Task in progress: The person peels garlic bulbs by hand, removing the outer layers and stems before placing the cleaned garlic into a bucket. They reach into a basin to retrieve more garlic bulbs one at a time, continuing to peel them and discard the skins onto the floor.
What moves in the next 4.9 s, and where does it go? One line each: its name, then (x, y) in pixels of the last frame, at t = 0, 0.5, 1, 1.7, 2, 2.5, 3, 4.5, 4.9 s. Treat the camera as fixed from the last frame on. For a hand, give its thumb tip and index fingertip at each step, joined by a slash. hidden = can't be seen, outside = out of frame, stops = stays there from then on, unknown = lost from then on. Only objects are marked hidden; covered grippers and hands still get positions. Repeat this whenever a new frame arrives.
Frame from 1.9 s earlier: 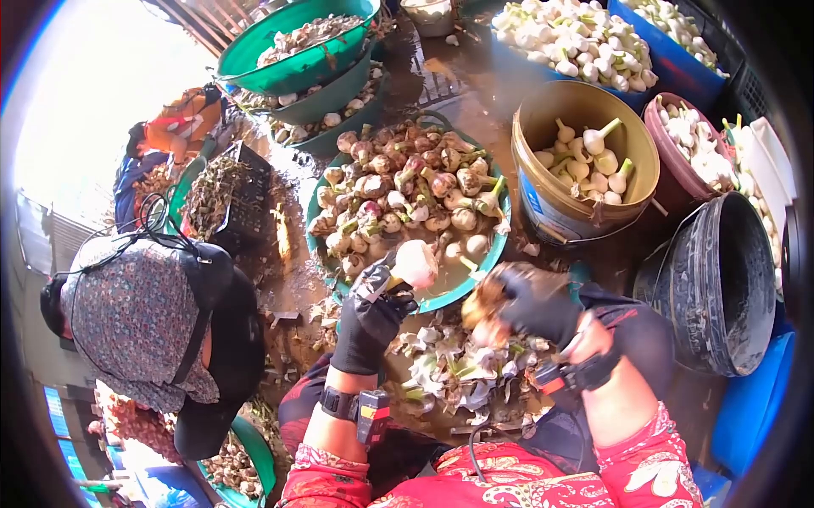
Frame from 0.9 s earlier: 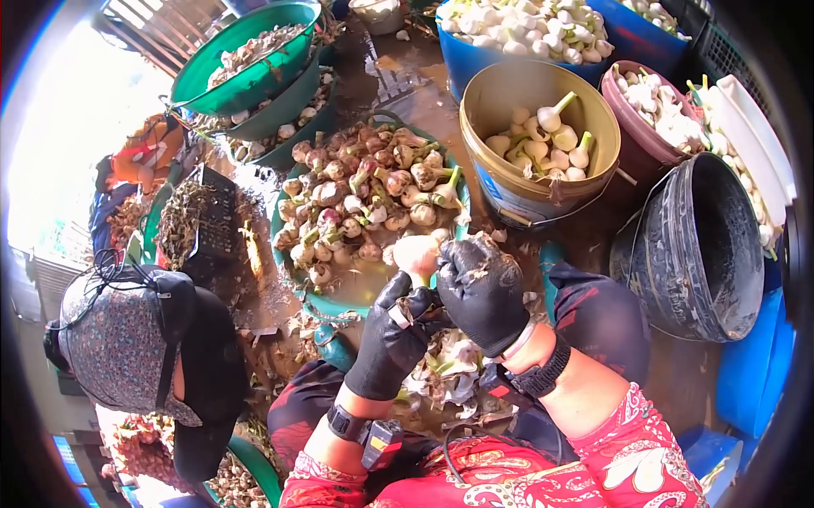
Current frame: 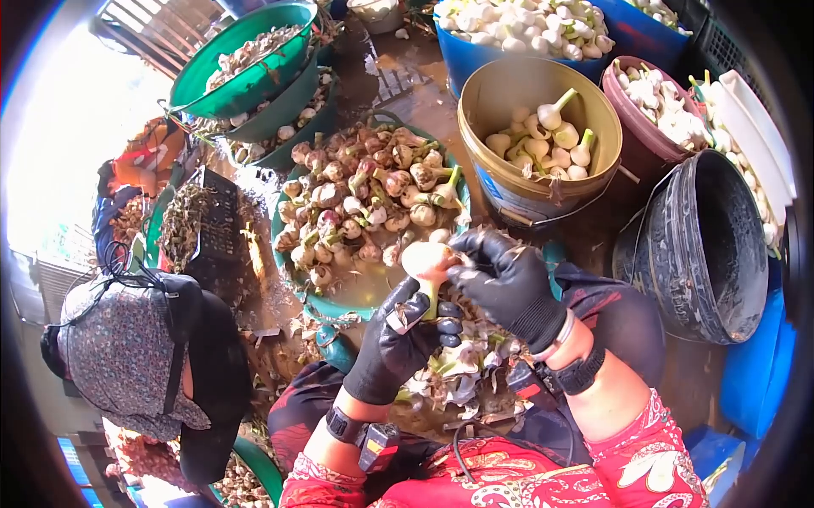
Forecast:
garlic bulb with green stem: (427, 260) (428, 262) (420, 144) (567, 113) stops
garlic bulb with thin green stem: hidden hidden hidden (419, 259) (426, 285) (410, 282) (408, 292) (406, 301) (365, 279)
left hand: (419, 296)/(444, 275) (424, 302)/(437, 274) (395, 208)/(410, 189) (417, 270)/(419, 262) (376, 288)/(395, 276) (373, 291)/(379, 276) (378, 300)/(382, 285) (385, 298)/(386, 279) (327, 275)/(347, 269)
right hand: (461, 268)/(456, 248) (462, 265)/(469, 255) (465, 275)/(472, 274) (499, 251)/(479, 222) (423, 308)/(412, 255) (398, 307)/(398, 255) (410, 279)/(394, 281) (420, 310)/(422, 293) (468, 323)/(464, 313)

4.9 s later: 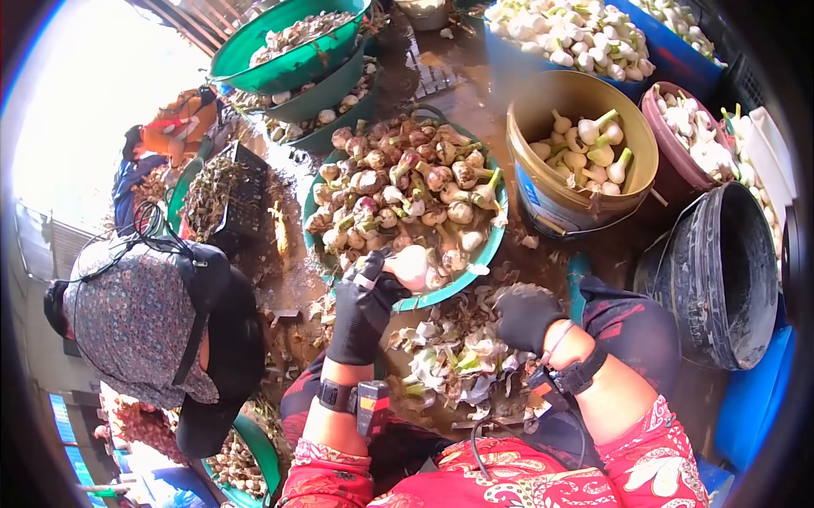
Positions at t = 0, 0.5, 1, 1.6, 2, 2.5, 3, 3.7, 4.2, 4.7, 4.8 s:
garlic bulb with thin green stem: (411, 267) (584, 130) stops
large garlic bulb: (453, 259) (453, 259) (447, 267) (448, 281) (460, 283) (459, 318) (414, 281) (584, 156) (593, 154) stops
round garlic bulb with stem: hidden hidden hidden hidden hidden hidden hidden (429, 271) (430, 271) (450, 281) (448, 283)
left hand: (374, 258)/(393, 255) (433, 253)/(425, 242) (437, 265)/(437, 254) (420, 286)/(427, 280) (426, 294)/(430, 277) (420, 304)/(417, 277) (379, 280)/(389, 280) (406, 294)/(400, 293) (438, 270)/(430, 257) (424, 278)/(430, 281) (420, 282)/(426, 280)
right hand: (502, 320)/(499, 311) (502, 310)/(500, 286) (481, 300)/(484, 253) (450, 287)/(449, 253) (475, 250)/(448, 266) (462, 279)/(442, 302) (502, 242)/(484, 241) (600, 175)/(569, 170) (540, 220)/(524, 218) (436, 311)/(453, 247) (435, 308)/(447, 250)

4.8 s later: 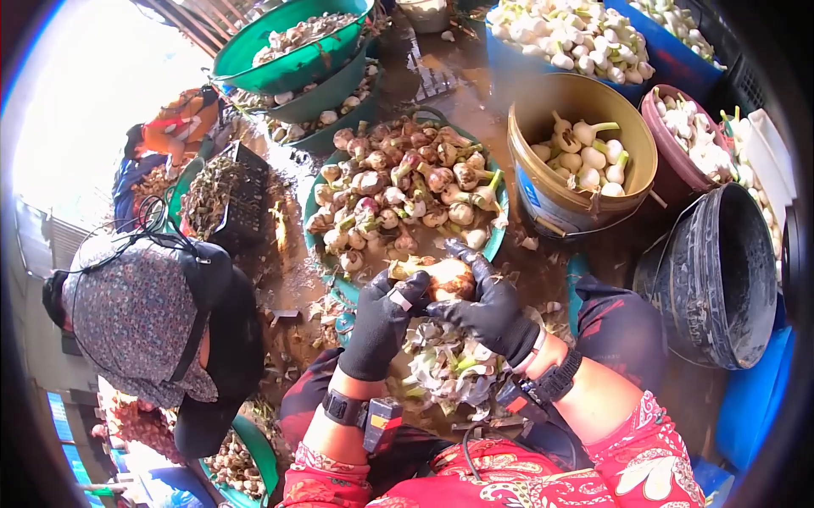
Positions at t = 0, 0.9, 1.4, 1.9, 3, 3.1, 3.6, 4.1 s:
round garlic bulb with stem: (449, 281) (454, 333) (455, 306) (420, 276) (577, 135) stops
small brownish garlic bulb: (459, 257) (459, 257) (459, 257) (459, 257) (459, 257) (464, 253) (476, 271) (461, 287)
left hand: (422, 279)/(428, 277) (440, 309)/(435, 289) (425, 292)/(428, 280) (377, 266)/(396, 271) (462, 263)/(450, 248) (471, 263)/(457, 247) (452, 287)/(451, 259) (439, 281)/(437, 258)
right hand: (436, 306)/(449, 248) (460, 291)/(440, 312) (464, 269)/(458, 281) (473, 315)/(478, 297) (567, 208)/(552, 206) (555, 212)/(541, 210) (462, 277)/(465, 258) (456, 303)/(460, 264)

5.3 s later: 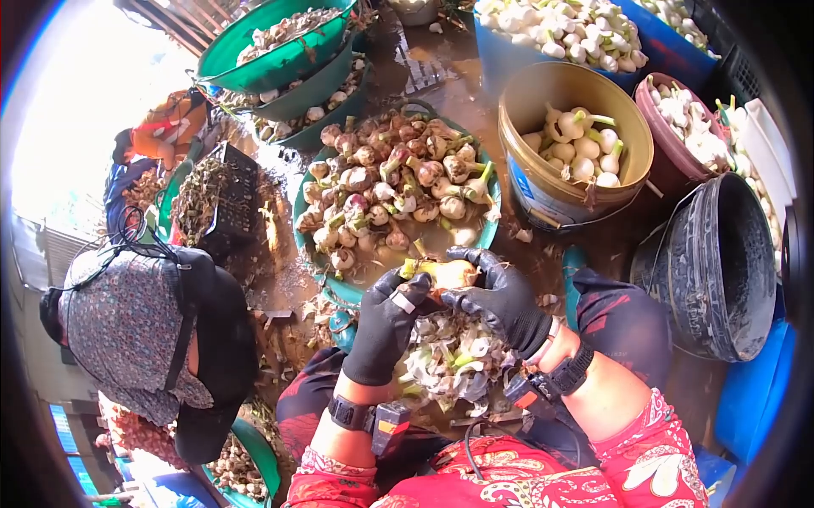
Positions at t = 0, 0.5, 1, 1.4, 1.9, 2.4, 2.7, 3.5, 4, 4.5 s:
small brownish garlic bulb: (453, 276) (456, 317) (449, 310) (400, 283) (441, 295) (415, 279) (442, 298) (460, 289) hidden hidden
small pinkish garlic bulb: (427, 254) (427, 254) (427, 254) (427, 254) hidden hidden hidden hidden (438, 262) (464, 250)
left hand: (431, 295)/(432, 281) (428, 300)/(435, 285) (423, 306)/(427, 291) (364, 278)/(382, 268) (426, 288)/(427, 273) (393, 290)/(396, 268) (425, 304)/(438, 282) (420, 287)/(427, 278) (432, 261)/(430, 254) (445, 281)/(447, 251)
right hand: (447, 294)/(449, 257) (458, 290)/(446, 314) (452, 278)/(442, 279) (472, 357)/(476, 344) (460, 302)/(455, 283) (483, 345)/(486, 335) (462, 301)/(458, 287) (457, 312)/(451, 274) (533, 215)/(523, 209) (454, 300)/(474, 225)

